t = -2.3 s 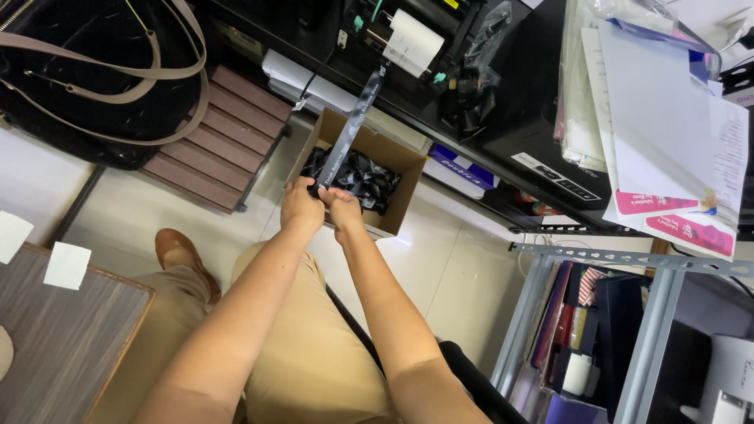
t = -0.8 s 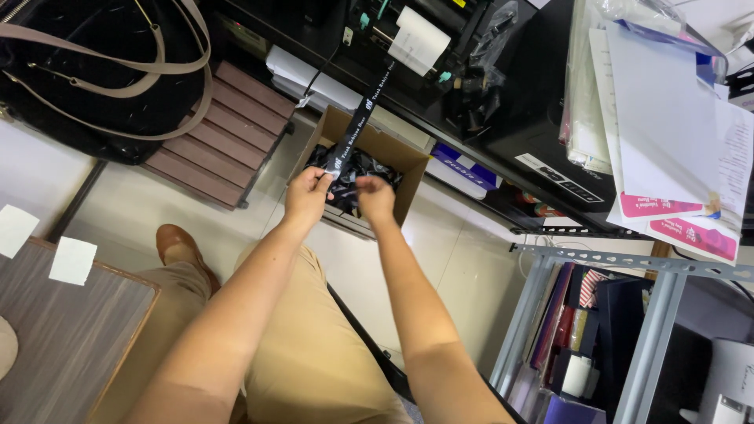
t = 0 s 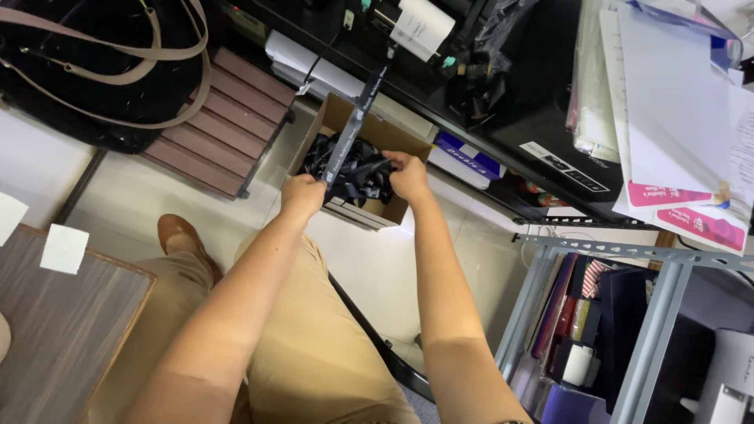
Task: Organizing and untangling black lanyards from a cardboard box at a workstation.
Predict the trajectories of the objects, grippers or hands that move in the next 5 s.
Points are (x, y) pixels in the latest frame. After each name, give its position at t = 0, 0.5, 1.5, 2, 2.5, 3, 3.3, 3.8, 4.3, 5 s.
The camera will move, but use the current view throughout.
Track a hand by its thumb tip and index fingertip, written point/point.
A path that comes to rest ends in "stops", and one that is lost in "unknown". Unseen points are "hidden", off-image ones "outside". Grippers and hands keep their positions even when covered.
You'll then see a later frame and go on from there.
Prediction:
long black printed lanyard ribbon: (341, 159) (333, 171) (349, 175) (356, 167) (361, 170) (338, 169) (331, 177) (333, 185) (342, 164) (351, 167)
left hand: (323, 183)/(321, 185) (316, 180)/(318, 184) (317, 187)/(313, 190) (338, 204)/(333, 202) (334, 224)/(342, 218) (286, 267)/(286, 236) (281, 283)/(280, 257) (276, 279)/(265, 258) (340, 161)/(334, 159) (332, 177)/(334, 175)
right hand: (389, 173)/(378, 150) (345, 221)/(346, 183) (432, 203)/(427, 172) (375, 164)/(367, 139) (372, 160)/(369, 133) (379, 164)/(370, 136) (366, 149)/(359, 148) (337, 163)/(340, 166) (329, 199)/(330, 205) (418, 181)/(420, 151)

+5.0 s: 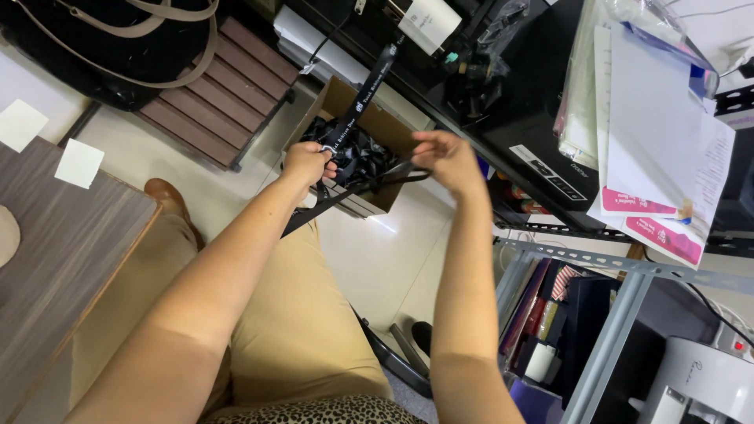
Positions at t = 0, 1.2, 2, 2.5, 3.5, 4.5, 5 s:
left hand: (328, 153)/(330, 152) (360, 120)/(357, 114) (347, 126)/(349, 132) (318, 141)/(319, 151) (316, 150)/(311, 158) (317, 190)/(322, 189) (311, 187)/(312, 187)
right hand: (411, 164)/(416, 135) (345, 134)/(341, 136) (389, 125)/(389, 105) (511, 142)/(523, 100) (303, 191)/(317, 163) (389, 137)/(399, 121) (331, 135)/(330, 138)

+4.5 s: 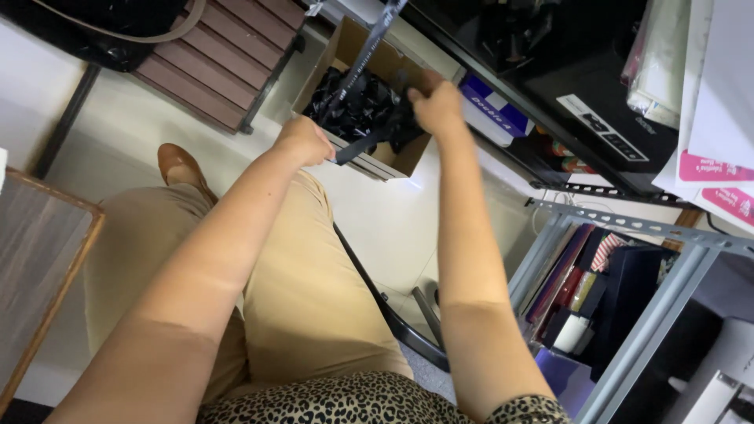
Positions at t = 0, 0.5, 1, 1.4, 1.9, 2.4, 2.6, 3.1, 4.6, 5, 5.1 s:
long black printed lanyard ribbon: (351, 104) (348, 99) (372, 106) (379, 100) (376, 74) (372, 78) (368, 86) (382, 94) (384, 117) (394, 123) (391, 122)
left hand: (328, 157)/(334, 157) (323, 153)/(324, 153) (390, 87)/(387, 93) (388, 73)/(384, 69) (375, 67)/(368, 68) (389, 73)/(382, 69) (395, 91)/(394, 91) (411, 120)/(407, 117) (366, 139)/(369, 151) (348, 139)/(343, 145) (348, 143)/(341, 144)
right hand: (410, 93)/(421, 72) (341, 92)/(341, 97) (358, 130)/(359, 135) (355, 154)/(357, 154) (357, 139)/(358, 140) (362, 143)/(361, 144) (355, 141)/(353, 143) (334, 106)/(331, 96) (383, 155)/(380, 144) (427, 160)/(433, 149) (426, 153)/(429, 140)

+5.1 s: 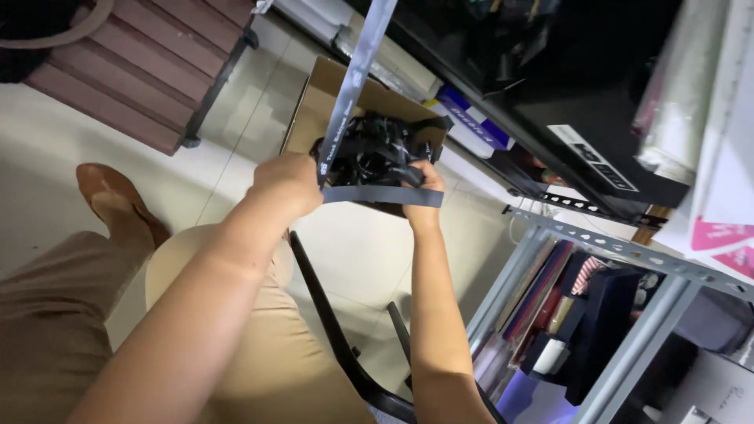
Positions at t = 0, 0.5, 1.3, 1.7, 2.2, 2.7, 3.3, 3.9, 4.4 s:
long black printed lanyard ribbon: (363, 153) (346, 161) (335, 130) (348, 125) (364, 138) (347, 113) (349, 121) (330, 97) (344, 83)
left hand: (311, 190)/(303, 187) (303, 208)/(299, 195) (292, 111)/(307, 117) (351, 54)/(360, 64) (359, 120)/(354, 125) (332, 56)/(330, 57) (344, 55)/(348, 59) (338, 109)/(337, 109) (355, 131)/(358, 131)
right hand: (402, 180)/(406, 168) (373, 165)/(364, 147) (335, 96)/(340, 108) (345, 200)/(358, 172) (403, 140)/(407, 129) (352, 57)/(350, 68) (402, 191)/(406, 197) (385, 389)/(353, 354) (365, 395)/(350, 359)

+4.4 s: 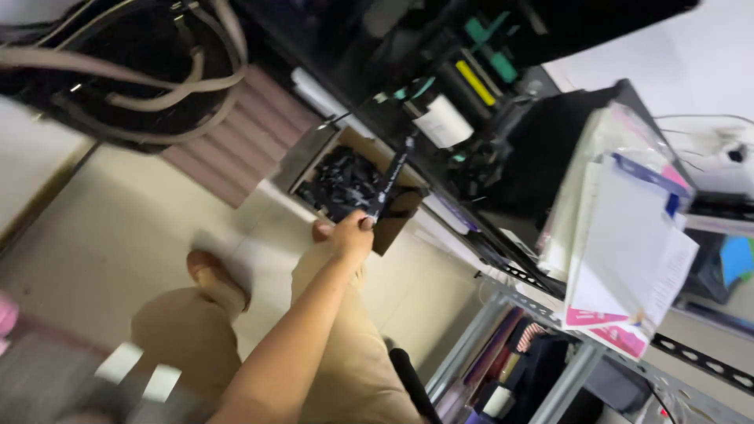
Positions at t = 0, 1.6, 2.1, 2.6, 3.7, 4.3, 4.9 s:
long black printed lanyard ribbon: (365, 188) (353, 223) (359, 211) (347, 215) (364, 195) (356, 190) (357, 197)
left hand: (369, 220)/(370, 219) (308, 277)/(319, 268) (321, 256)/(317, 255) (311, 251)/(308, 247) (361, 195)/(368, 189) (362, 185)/(359, 187) (352, 197)/(348, 207)
right hand: (351, 412)/(341, 384) (576, 360)/(563, 376) unknown

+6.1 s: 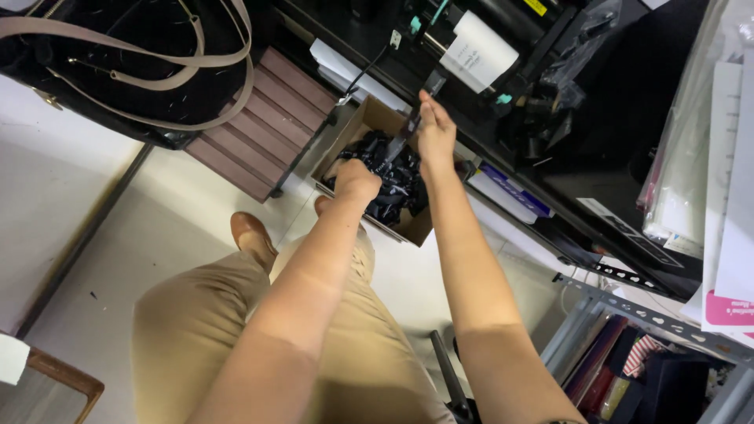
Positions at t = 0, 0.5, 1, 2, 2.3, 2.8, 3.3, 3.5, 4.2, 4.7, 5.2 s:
long black printed lanyard ribbon: (391, 163) (392, 157) (392, 160) (385, 159) (385, 160) (387, 159) (393, 156) (392, 155) (390, 159) (382, 162) (367, 171)
left hand: (373, 177)/(363, 174) (378, 137)/(380, 147) (398, 143)/(393, 132) (377, 155)/(377, 153) (370, 162)/(370, 158) (367, 150)/(374, 153) (396, 142)/(392, 137) (398, 143)/(392, 138) (382, 160)/(377, 157) (365, 289)/(364, 288) (235, 355)/(230, 327)
right hand: (423, 104)/(419, 93) (403, 156)/(397, 144) (379, 184)/(372, 179) (423, 154)/(421, 138) (419, 128)/(414, 111) (405, 154)/(401, 137) (375, 192)/(369, 181) (364, 208)/(355, 198) (414, 149)/(409, 128) (416, 152)/(409, 136) (386, 168)/(387, 160)

